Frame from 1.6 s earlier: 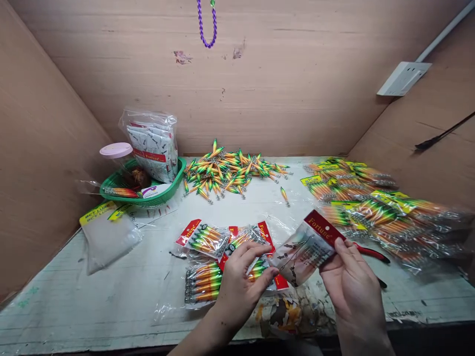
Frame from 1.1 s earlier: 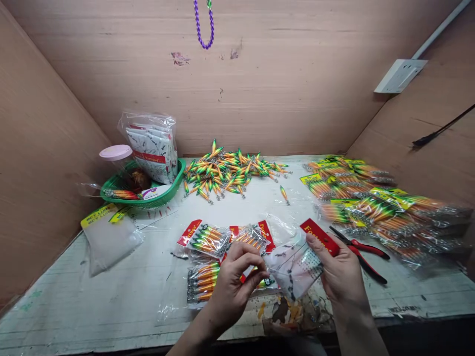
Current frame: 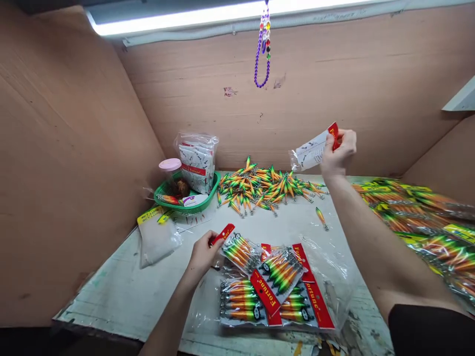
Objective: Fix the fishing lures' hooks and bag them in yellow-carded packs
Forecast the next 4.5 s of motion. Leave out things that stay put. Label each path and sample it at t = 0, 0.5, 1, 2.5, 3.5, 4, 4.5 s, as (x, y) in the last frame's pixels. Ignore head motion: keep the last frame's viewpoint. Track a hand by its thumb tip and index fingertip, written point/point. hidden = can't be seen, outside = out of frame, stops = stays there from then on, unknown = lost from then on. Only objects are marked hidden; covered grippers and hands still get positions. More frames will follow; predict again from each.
red-header lure pack: (315, 149) (289, 245) (297, 249) (294, 244) (314, 266) (305, 253) (337, 282)
red-header lure pack: (236, 248) (243, 239) (246, 255) (247, 223) (234, 172) (259, 268) (256, 270)
left hand: (227, 238)/(219, 243) (223, 228)/(214, 229) (235, 255)/(228, 253) (238, 227)/(231, 222) (234, 167)/(236, 166) (260, 279)/(257, 275) (254, 299)/(259, 303)
right hand: (325, 133)/(325, 129) (265, 256)/(272, 260) (277, 263)/(284, 262) (283, 210)/(285, 218) (301, 268)/(306, 266) (292, 249)/(291, 248) (314, 281)/(302, 278)

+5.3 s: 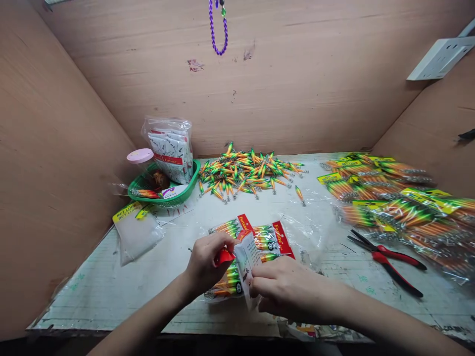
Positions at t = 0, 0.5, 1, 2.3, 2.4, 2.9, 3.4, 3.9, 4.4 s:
red-header lure pack: hidden hidden (291, 183) (307, 196) (290, 212) hidden hidden hidden hidden
red-header lure pack: (225, 256) (230, 248) (217, 204) hidden hidden hidden hidden hidden hidden
red-header lure pack: (247, 265) (244, 267) (250, 182) (207, 120) (212, 143) (193, 213) hidden hidden hidden
red-header lure pack: (232, 228) (232, 228) (232, 228) (232, 228) (232, 228) (227, 229) (217, 240) (219, 264) hidden
left hand: (228, 252)/(232, 255) (235, 254)/(237, 252) (228, 183)/(230, 186) (192, 112)/(191, 115) (202, 131)/(195, 137) (204, 215)/(208, 205) (224, 259)/(221, 253) (228, 260)/(221, 262) (229, 218)/(222, 224)
right hand: (260, 299)/(255, 300) (254, 299)/(255, 313) (282, 159)/(285, 163) (286, 197)/(292, 199) (275, 214)/(281, 215) (233, 215)/(236, 212) (259, 232)/(254, 237) (261, 269)/(259, 279) (281, 222)/(281, 224)

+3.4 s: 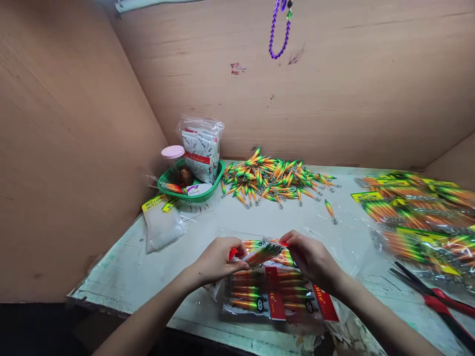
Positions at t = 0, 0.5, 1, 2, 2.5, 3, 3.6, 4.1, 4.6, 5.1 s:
red-header lure pack: (263, 253) (275, 283) (311, 247) (313, 239) hidden hidden (387, 275) hidden hidden hidden
red-header lure pack: (284, 257) (284, 257) (284, 257) (284, 257) (291, 247) (294, 273) (301, 286) (316, 268) (315, 168) (302, 174)
left hand: (249, 268)/(245, 261) (257, 272)/(248, 272) (261, 227)/(252, 231) (263, 238)/(263, 235) (259, 233)/(260, 232) (271, 276)/(271, 257) (279, 266)/(282, 259) (275, 229)/(271, 237) (274, 170)/(267, 173) (279, 176)/(274, 184)
right hand: (289, 247)/(285, 251) (297, 291)/(293, 301) (329, 243)/(324, 244) (300, 245)/(309, 241) (315, 245)/(310, 246) (321, 277)/(322, 285) (335, 321)/(323, 317) (359, 288)/(343, 295) (311, 164)/(324, 169) (319, 162)/(320, 164)

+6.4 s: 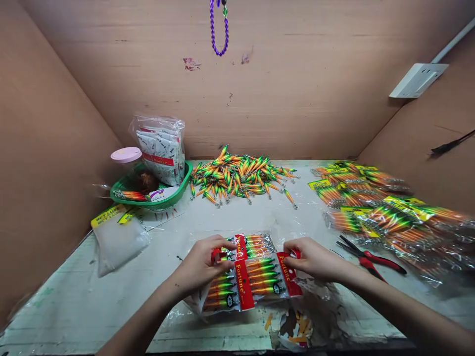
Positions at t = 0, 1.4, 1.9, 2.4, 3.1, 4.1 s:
red-header lure pack: (273, 276) (274, 283) hidden (259, 153) hidden hidden
red-header lure pack: (226, 289) (226, 289) (226, 289) (226, 289) (223, 288) (236, 277)
left hand: (236, 262)/(239, 253) (259, 281)/(254, 291) (246, 288)/(268, 271) (237, 169)/(239, 172) (228, 245)/(230, 242) (227, 269)/(229, 274)
right hand: (285, 260)/(290, 266) (313, 298)/(320, 305) (308, 287)/(330, 286) (256, 158)/(267, 156) (247, 264)/(252, 258) (258, 293)/(266, 302)

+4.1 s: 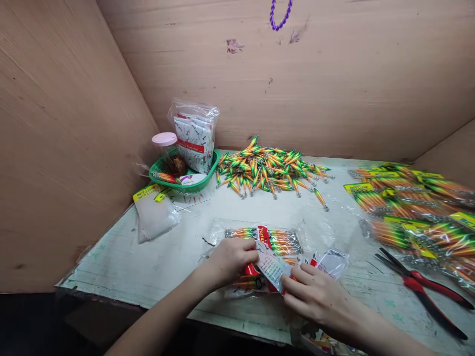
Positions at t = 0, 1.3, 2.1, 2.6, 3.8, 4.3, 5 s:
red-header lure pack: (273, 269) (295, 263) (292, 145) (323, 125) hidden hidden hidden
red-header lure pack: (302, 276) (302, 276) (279, 172) (291, 190) (291, 190) (291, 190) (305, 158)
left hand: (251, 259)/(253, 264) (253, 262)/(263, 261) (251, 173)/(248, 174) (290, 201)/(275, 178) (301, 191)/(300, 186) (278, 181)/(280, 183) (271, 154)/(261, 157)
right hand: (286, 289)/(292, 300) (318, 257)/(315, 267) (301, 127)/(303, 127) (330, 114)/(330, 114) (297, 210)/(299, 206) (350, 188)/(347, 183) (328, 164)/(317, 171)

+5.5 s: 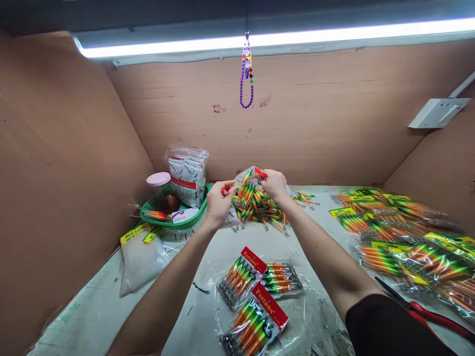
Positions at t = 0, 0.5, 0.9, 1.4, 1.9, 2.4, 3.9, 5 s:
red-header lure pack: (249, 180) (279, 201) hidden hidden hidden hidden hidden hidden
red-header lure pack: (254, 322) (254, 322) (256, 335) (258, 334) outside (270, 280) (290, 263) hidden
red-header lure pack: (242, 276) (242, 276) (242, 276) (242, 276) (242, 276) (242, 276) hidden (274, 303)
left hand: (234, 186)/(232, 184) (235, 355)/(227, 324) (226, 335)/(224, 329) (229, 350)/(229, 328) (240, 349)/outside (229, 278)/(225, 282) (244, 263)/(249, 262) (234, 291)/(239, 297)
right hand: (258, 171)/(260, 173) (285, 203)/(289, 206) (274, 312)/(288, 313) (289, 336)/(302, 355) outside (302, 275)/(302, 274) (275, 262)/(267, 241) (282, 308)/(298, 319)

